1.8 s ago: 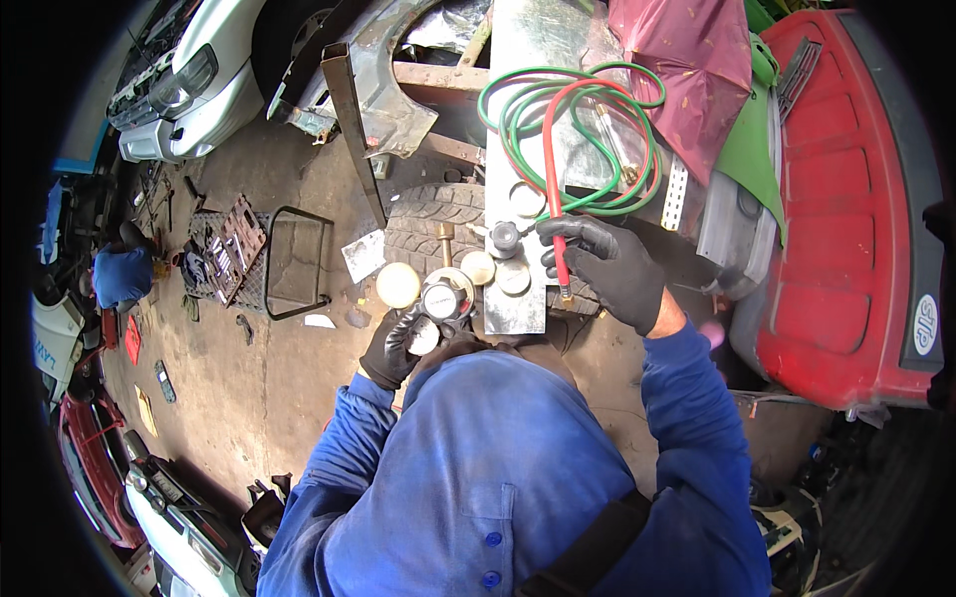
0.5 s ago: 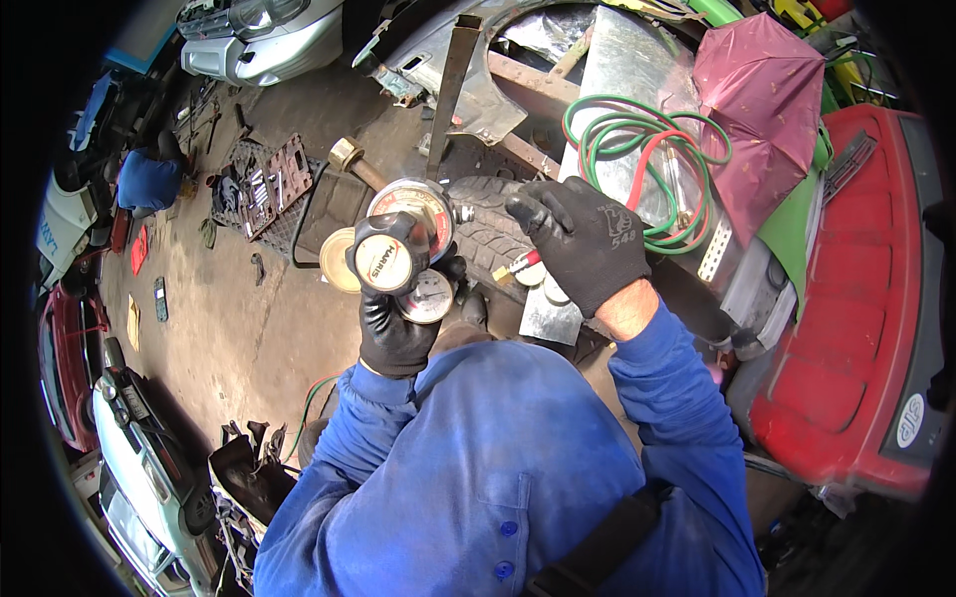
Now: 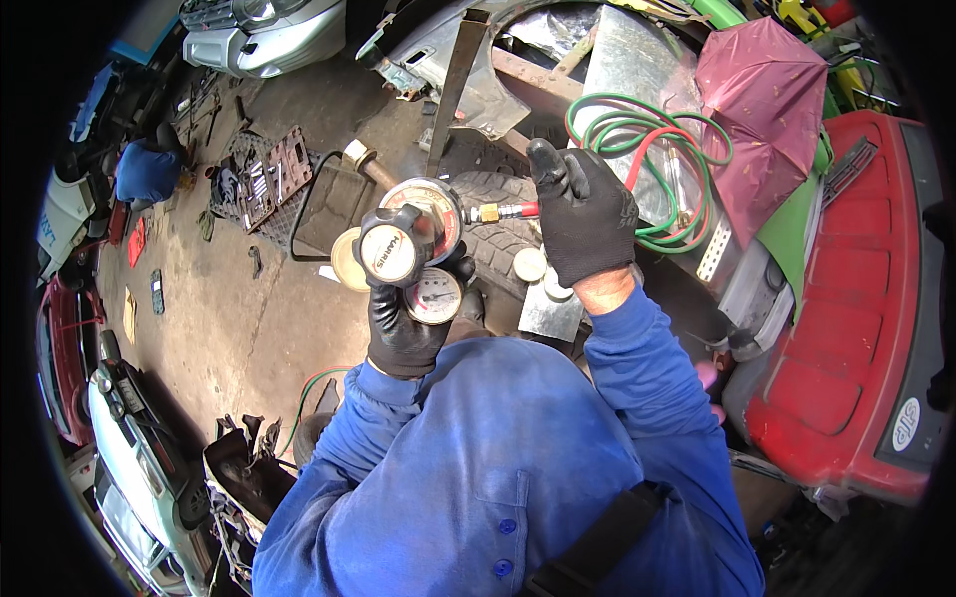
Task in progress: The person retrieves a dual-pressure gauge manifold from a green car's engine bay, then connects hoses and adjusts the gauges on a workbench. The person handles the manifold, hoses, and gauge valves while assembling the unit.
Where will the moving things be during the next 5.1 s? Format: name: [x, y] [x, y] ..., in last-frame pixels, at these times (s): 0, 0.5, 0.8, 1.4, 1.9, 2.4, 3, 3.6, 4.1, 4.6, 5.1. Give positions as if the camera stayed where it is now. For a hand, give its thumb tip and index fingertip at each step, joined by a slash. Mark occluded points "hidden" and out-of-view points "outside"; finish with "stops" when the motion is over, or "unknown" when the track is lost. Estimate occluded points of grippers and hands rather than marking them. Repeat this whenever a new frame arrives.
dual-gauge regulator with red label: [406, 239] [399, 234] [417, 244] [422, 253] [432, 261] [445, 265] [458, 263] [467, 263] [437, 221] [442, 251] [452, 243]
red and green twin hose: [642, 158] [648, 166] [638, 168] [639, 173] [641, 173] [648, 174] [646, 176] [650, 180] [624, 175] [647, 185] [648, 185]
left hand: [364, 267]/[418, 227] [369, 258]/[412, 231] [385, 268]/[418, 237] [385, 273]/[428, 239] [393, 279]/[417, 241] [396, 277]/[429, 244] [412, 273]/[444, 245] [421, 275]/[450, 249] [405, 244]/[440, 227] [404, 272]/[443, 250] [416, 265]/[450, 248]
right hand: [529, 155]/[551, 171] [493, 242]/[501, 206] [501, 247]/[507, 223] [510, 262]/[514, 230] [509, 265]/[516, 234] [510, 268]/[518, 240] [514, 265]/[524, 235] [518, 273]/[521, 246] [504, 303]/[506, 284] [499, 264]/[513, 235] [505, 259]/[518, 236]

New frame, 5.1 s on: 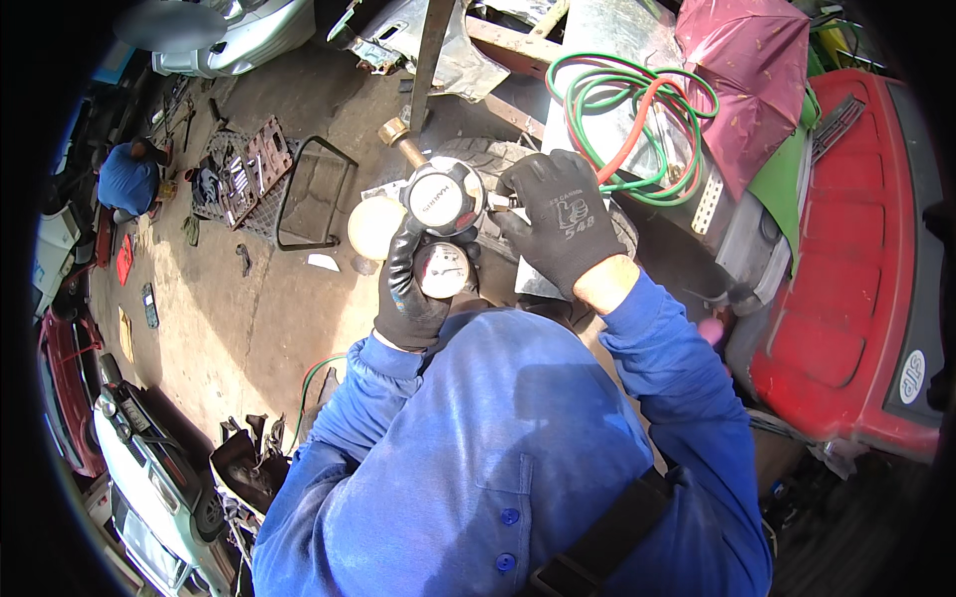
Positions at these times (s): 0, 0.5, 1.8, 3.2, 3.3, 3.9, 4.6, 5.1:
dual-gauge regulator with red label: [439, 203] [449, 206] [478, 208] [515, 254] [514, 254] [531, 279] [562, 300] [548, 281]
red and green twin hose: [638, 127] [636, 128] [676, 144] [677, 171] [676, 170] [670, 162] [673, 156] [665, 149]
dual-gauge regulator with black knob: hidden hidden hidden [556, 211] [556, 211] [556, 211] [556, 206] [550, 183]
left hand: [403, 229]/[438, 209] [418, 227]/[448, 208] [462, 233]/[485, 222] [515, 285]/[514, 267] [510, 281]/[512, 267] [528, 308]/[532, 298] [541, 220]/[544, 182] [543, 193]/[551, 165]
right hand: [495, 212]/[507, 188] [511, 227]/[516, 201] [541, 234]/[543, 210] [568, 278]/[564, 264] [568, 280]/[563, 266] [567, 297]/[568, 270] [601, 296]/[596, 275] [585, 260]/[572, 249]

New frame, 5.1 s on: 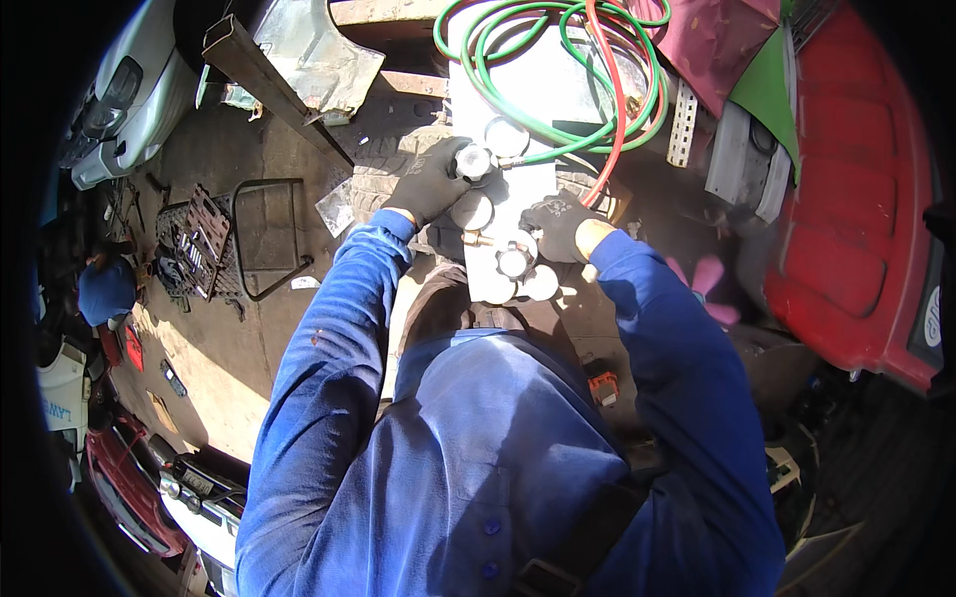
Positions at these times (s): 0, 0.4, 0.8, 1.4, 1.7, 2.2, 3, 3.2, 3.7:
dual-gauge regulator with red label: [514, 263] [517, 228] [511, 225] [494, 195] [510, 207] [510, 207] hidden hidden hidden
red and green twin hose: [609, 82] [558, 71] [559, 72] [576, 83] [576, 83] [576, 83] hidden hidden hidden
dual-gauge regulator with black knob: [472, 173] [471, 163] [471, 165] [497, 155] [497, 155] [497, 155] hidden hidden hidden
left hand: [472, 180]/[473, 142] [471, 173]/[471, 134] [460, 184]/[455, 129] [447, 238]/[476, 199] [480, 274]/[515, 254] [514, 340]/[536, 321] [560, 301]/[562, 302] [564, 315]/[564, 315] [482, 435]/[494, 425]
right hand: [545, 237]/[529, 224] [534, 204]/[520, 194] [542, 198]/[530, 173] [492, 272]/[515, 248] [508, 327]/[541, 306] [477, 442]/[488, 439] [369, 410]/[357, 403] [380, 450]/[372, 448] [377, 537]/[381, 545]

